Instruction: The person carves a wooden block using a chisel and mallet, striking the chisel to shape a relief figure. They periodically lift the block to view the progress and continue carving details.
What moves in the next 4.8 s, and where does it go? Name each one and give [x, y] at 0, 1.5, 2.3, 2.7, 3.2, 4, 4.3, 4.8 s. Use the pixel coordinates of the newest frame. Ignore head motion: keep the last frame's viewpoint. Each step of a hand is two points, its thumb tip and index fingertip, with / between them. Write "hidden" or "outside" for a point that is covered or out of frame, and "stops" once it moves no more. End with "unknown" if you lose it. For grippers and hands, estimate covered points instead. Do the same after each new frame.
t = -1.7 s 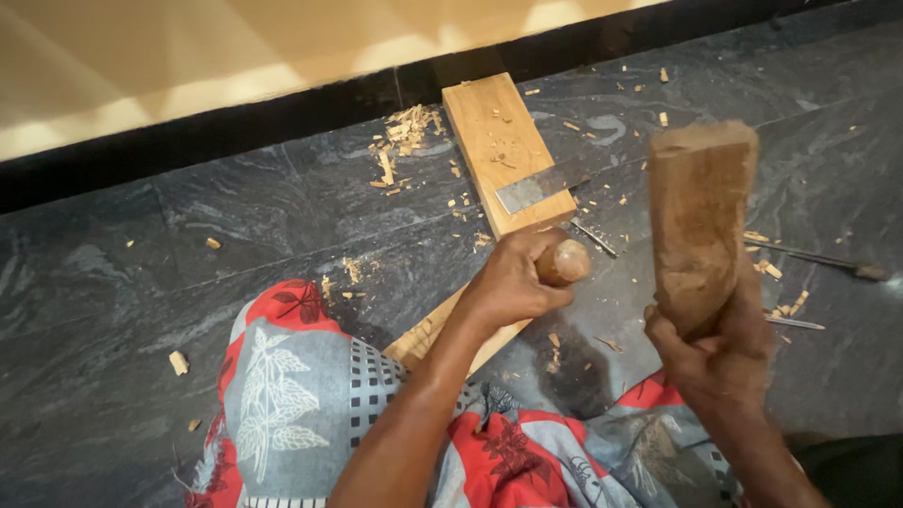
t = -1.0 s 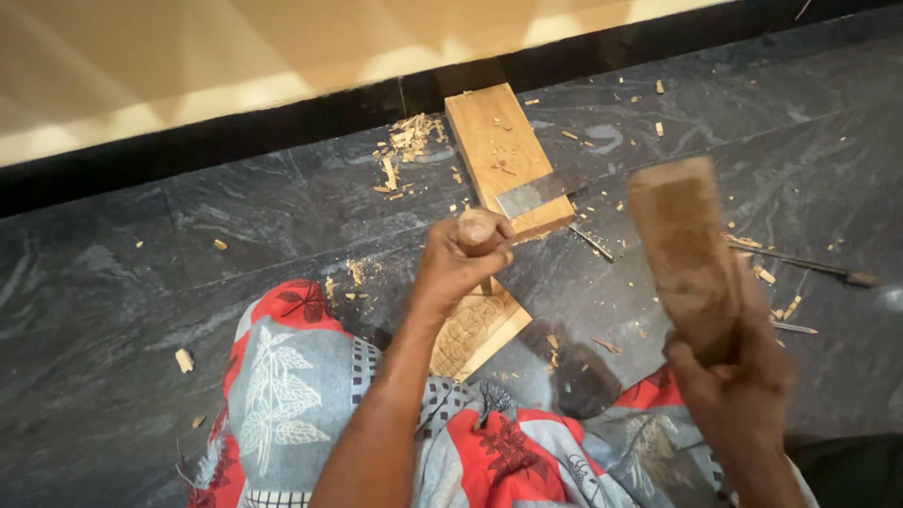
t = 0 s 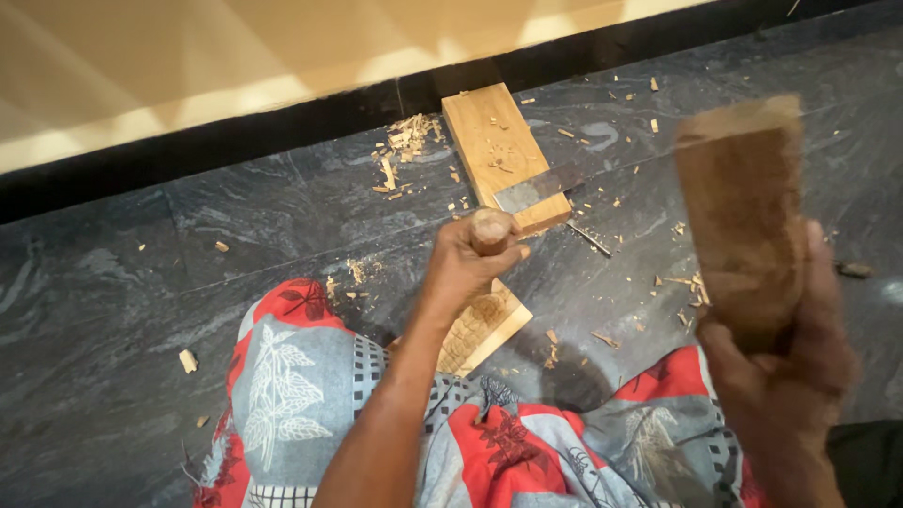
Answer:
wood-handled chisel: [490, 240] [480, 236] [439, 228] [451, 243] [476, 240] [446, 241] [458, 248] [476, 257]
wooden block mallet: [745, 233] [788, 217] [667, 262] [696, 252] [687, 249] [643, 266] [644, 267] [656, 266]
left hand: [525, 251]/[516, 237] [516, 234]/[507, 224] [473, 222]/[454, 192] [478, 219]/[468, 210] [512, 233]/[497, 214] [472, 234]/[467, 219] [486, 240]/[485, 221] [508, 264]/[517, 240]
right hand: [715, 317]/[821, 235] [723, 301]/[787, 250] [654, 334]/[700, 268] [669, 328]/[711, 268] [664, 329]/[733, 257] [645, 333]/[700, 254] [648, 335]/[707, 260] [653, 333]/[727, 257]

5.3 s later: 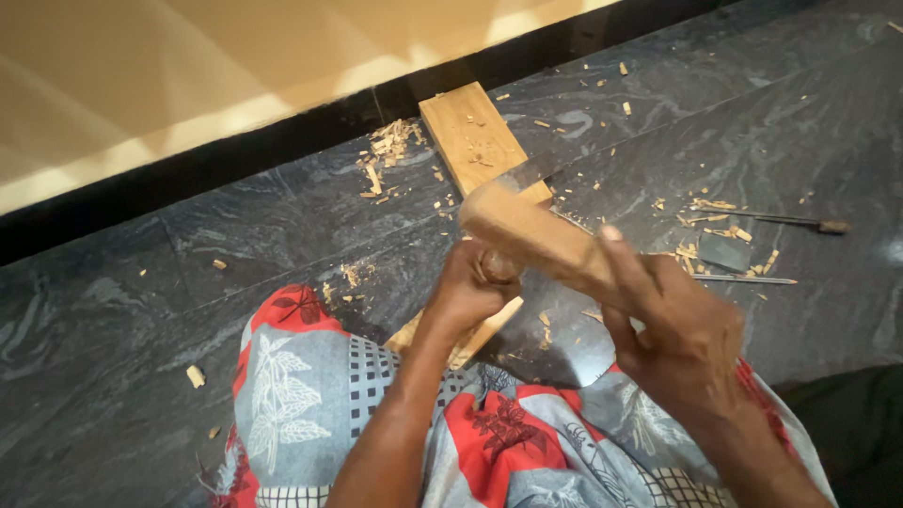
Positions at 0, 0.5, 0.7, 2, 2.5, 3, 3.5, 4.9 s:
wood-handled chisel: [492, 270] [421, 245] [437, 247] [424, 252] [438, 259] [468, 271] [425, 254] [364, 250]
wooden block mallet: [553, 248] [604, 249] [597, 249] [608, 242] [610, 241] [622, 214] [556, 258] [605, 295]
left hand: [517, 285]/[520, 272] [449, 231]/[433, 216] [470, 236]/[458, 223] [456, 242]/[446, 215] [469, 255]/[470, 221] [490, 277]/[498, 253] [449, 240]/[442, 224] [347, 207]/[333, 206]
right hand: [602, 301]/[605, 230] [615, 310]/[658, 235] [613, 311]/[659, 236] [613, 309]/[662, 230] [615, 308]/[665, 231] [609, 297]/[698, 220] [589, 320]/[607, 247] [597, 317]/[596, 313]

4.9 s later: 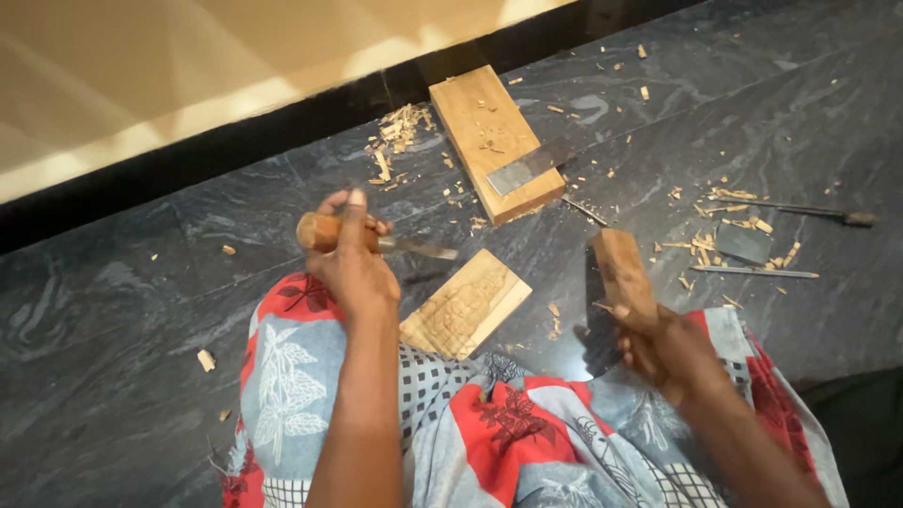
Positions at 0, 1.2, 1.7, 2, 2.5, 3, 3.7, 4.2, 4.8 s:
wood-handled chisel: [374, 241] [361, 252] [369, 254] [369, 252] [369, 249] [374, 251] [455, 228] [512, 217] [515, 229]
wooden block mallet: [628, 289] [608, 286] stops
left hand: [357, 197]/[342, 196] [317, 214]/[323, 230] [336, 205]/[336, 216] [327, 206]/[331, 224] [322, 205]/[332, 217] [329, 203]/[340, 217] [466, 172]/[459, 167] [555, 163]/[542, 178] [569, 187]/[558, 195]
right hand: [618, 312]/[617, 308] [613, 316]/[615, 303] [608, 316]/[608, 305] [605, 313]/[606, 305] [605, 314]/[605, 306] [598, 316]/[606, 302] [596, 327]/[610, 304] [596, 319]/[614, 305] [594, 328]/[615, 301]

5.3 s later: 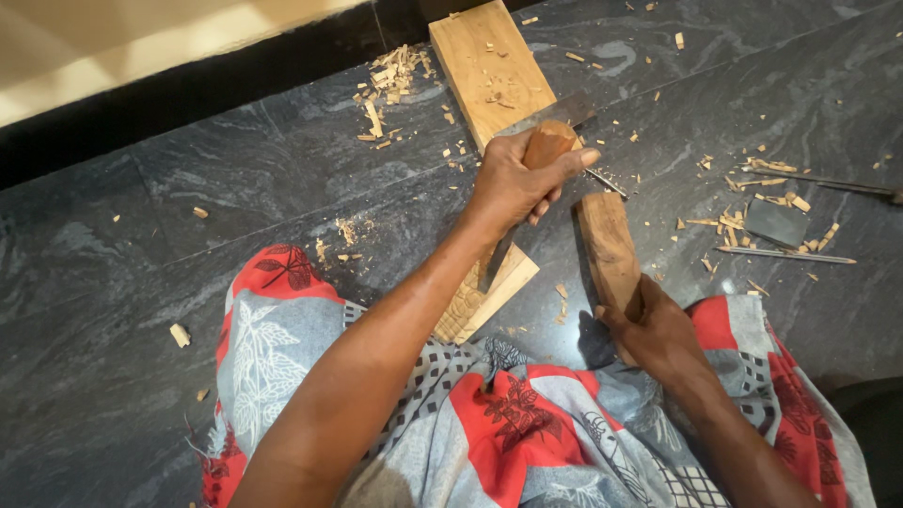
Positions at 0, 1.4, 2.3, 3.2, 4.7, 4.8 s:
wood-handled chisel: [522, 202] [549, 203] [533, 218] [465, 166] [521, 195] [523, 195]
wooden block mallet: [614, 267] [710, 120] [670, 192] [621, 288] stops
left hand: [591, 157]/[573, 164] [589, 202]/[589, 175] [569, 226]/[579, 189] [492, 81]/[489, 105] [596, 159]/[576, 164] [597, 160]/[577, 164]
right hand: [601, 309]/[623, 282] [674, 205]/[749, 106] [677, 267]/[740, 156] [608, 320]/[612, 306] stops

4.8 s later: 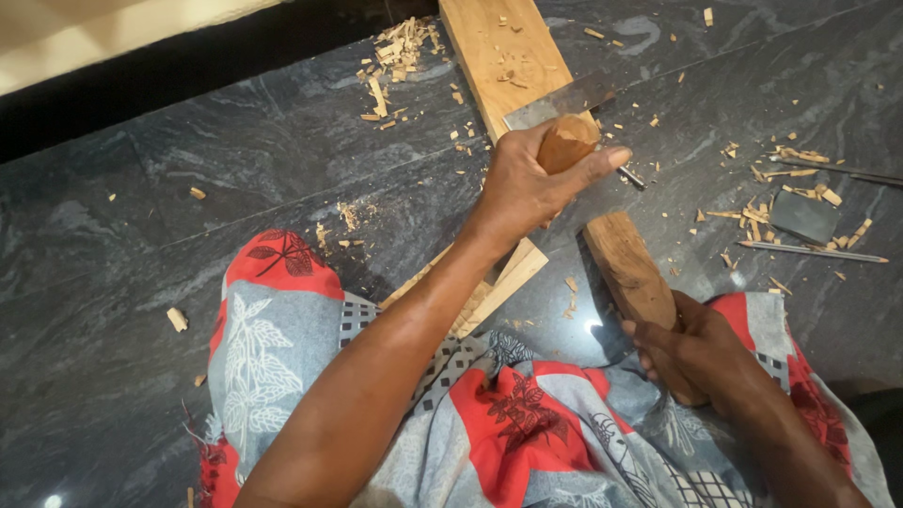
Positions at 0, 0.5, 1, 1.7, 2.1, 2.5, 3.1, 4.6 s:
wood-handled chisel: [538, 195] [535, 196] [552, 188] [589, 196] [567, 178] [562, 179] [558, 178] [582, 190]
wooden block mallet: [641, 296] [641, 298] [685, 239] [742, 155] [784, 155] [781, 156] [771, 154] [741, 138]
left hand: [623, 158]/[599, 161] [618, 153]/[595, 159] [621, 174]/[606, 158] [638, 201]/[629, 173] [627, 166]/[620, 146] [613, 167]/[611, 148] [612, 168]/[608, 151] [624, 199]/[618, 162]
right hand: [625, 325]/[630, 310] [626, 325]/[631, 308] [656, 301]/[681, 265] [698, 234]/[732, 175] [720, 229]/[761, 191] [720, 232]/[763, 180] [716, 236]/[756, 190] [689, 226]/[741, 155]

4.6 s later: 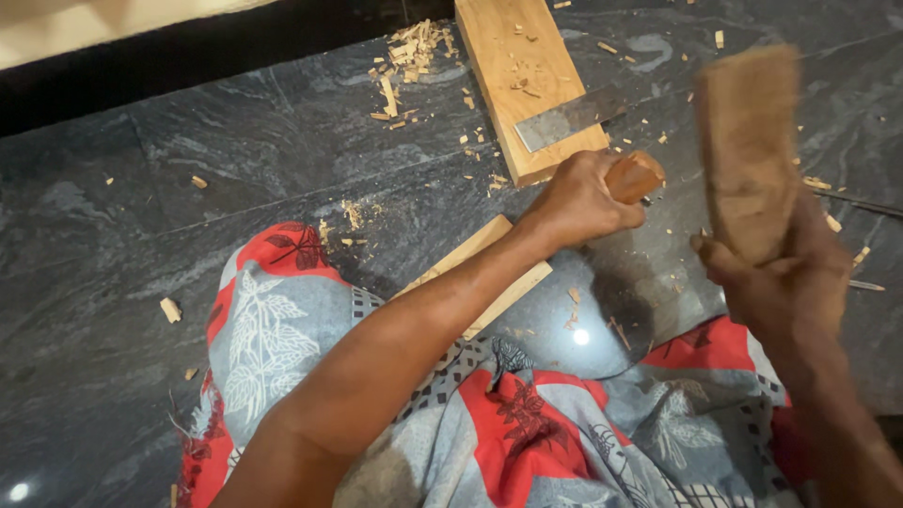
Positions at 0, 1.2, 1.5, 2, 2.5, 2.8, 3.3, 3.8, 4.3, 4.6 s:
wood-handled chisel: [595, 202] [528, 203] [531, 202] [531, 202] [585, 219] [547, 190] [592, 164] [618, 229] [597, 228] [595, 224]
wooden block mallet: [751, 161] [758, 179] [759, 181] [756, 182] [822, 151] [820, 157] [850, 167] [839, 163] [820, 187] [819, 190]
left hand: [637, 212]/[631, 178] [588, 175]/[574, 183] [597, 172]/[575, 184] [594, 171]/[573, 182] [628, 227]/[629, 206] [604, 173]/[596, 167] [674, 158]/[628, 84] [730, 193]/[682, 172] [678, 189]/[648, 180] [676, 197]/[646, 175]
right hand: [699, 241]/[750, 177] [711, 253]/[780, 170] [710, 254]/[783, 168] [710, 256]/[781, 170] [723, 234]/[812, 177] [730, 236]/[825, 163] [763, 230]/[820, 192] [770, 230]/[815, 207] [764, 227]/[772, 272] [766, 233]/[771, 270]

